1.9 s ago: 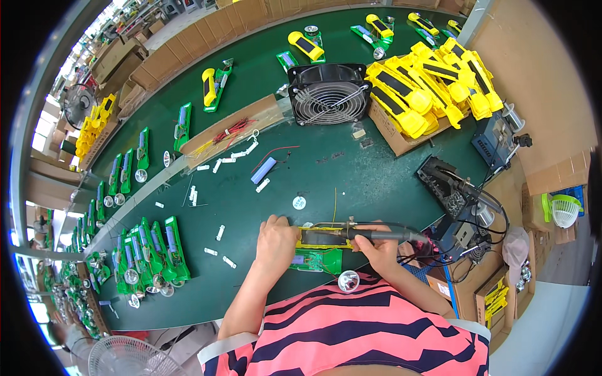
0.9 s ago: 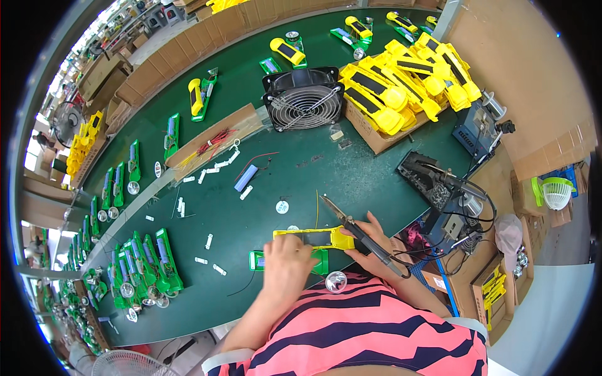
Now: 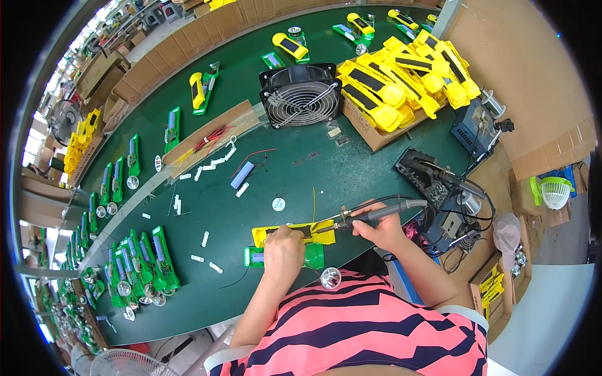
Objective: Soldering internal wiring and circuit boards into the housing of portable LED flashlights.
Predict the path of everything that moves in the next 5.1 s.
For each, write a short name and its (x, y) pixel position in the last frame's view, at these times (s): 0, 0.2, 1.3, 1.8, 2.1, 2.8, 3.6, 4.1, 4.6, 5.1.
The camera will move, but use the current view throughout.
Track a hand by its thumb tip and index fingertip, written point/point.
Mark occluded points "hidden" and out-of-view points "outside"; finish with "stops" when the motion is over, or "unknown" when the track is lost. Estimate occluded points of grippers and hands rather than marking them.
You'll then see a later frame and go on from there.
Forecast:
soldering iron: (365, 217) (361, 219) (328, 246) (321, 248) (334, 231) (368, 254) (359, 257) (369, 259) stops
yellow flashlight housing with black panel: (296, 233) (296, 233) (294, 233) (293, 233) (292, 221) stops
green flashlight housing with battery, circuit board and LED: (284, 257) (284, 257) (284, 257) (284, 257) (290, 246) stops
right hand: (352, 225)/(352, 216) (348, 228)/(347, 219) (315, 274)/(317, 231) (312, 271)/(315, 232) (323, 254)/(320, 214) (354, 257)/(356, 247) (346, 260)/(349, 251) (355, 259)/(357, 249) (350, 260)/(351, 252) (353, 259)/(352, 250)

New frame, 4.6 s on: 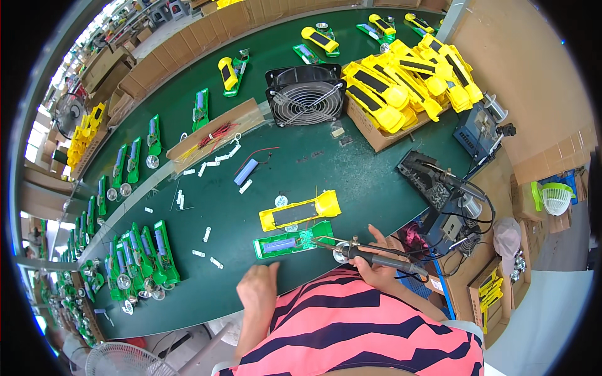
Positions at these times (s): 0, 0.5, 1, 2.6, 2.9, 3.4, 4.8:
soldering iron: (372, 258) (374, 256) (372, 253) (373, 234) (350, 216) (365, 230) (443, 173)
left hand: (276, 266)/(268, 277) (298, 255)/(301, 250) (298, 250)/(298, 244) (296, 248)/(300, 245) (300, 230)/(297, 226) (304, 226)/(305, 225) (303, 227)/(304, 228)
right hand: (355, 257)/(355, 248) (357, 256)/(357, 246) (356, 254)/(357, 246) (361, 239)/(363, 229) (337, 225)/(332, 207) (347, 232)/(346, 219) (425, 164)/(428, 153)

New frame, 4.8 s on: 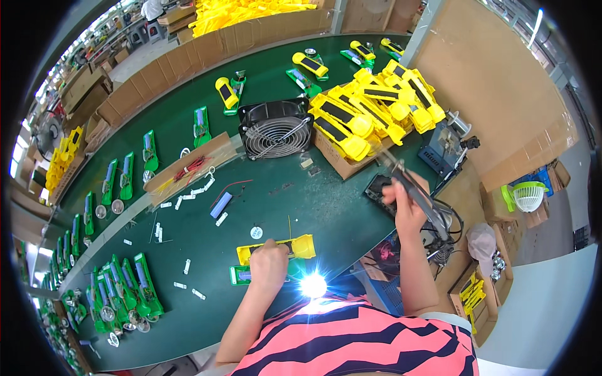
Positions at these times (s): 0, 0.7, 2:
soldering iron: (412, 191) (358, 146) (341, 232)
right hand: (395, 185)/(397, 174) (351, 154)/(354, 128) (326, 242)/(326, 236)

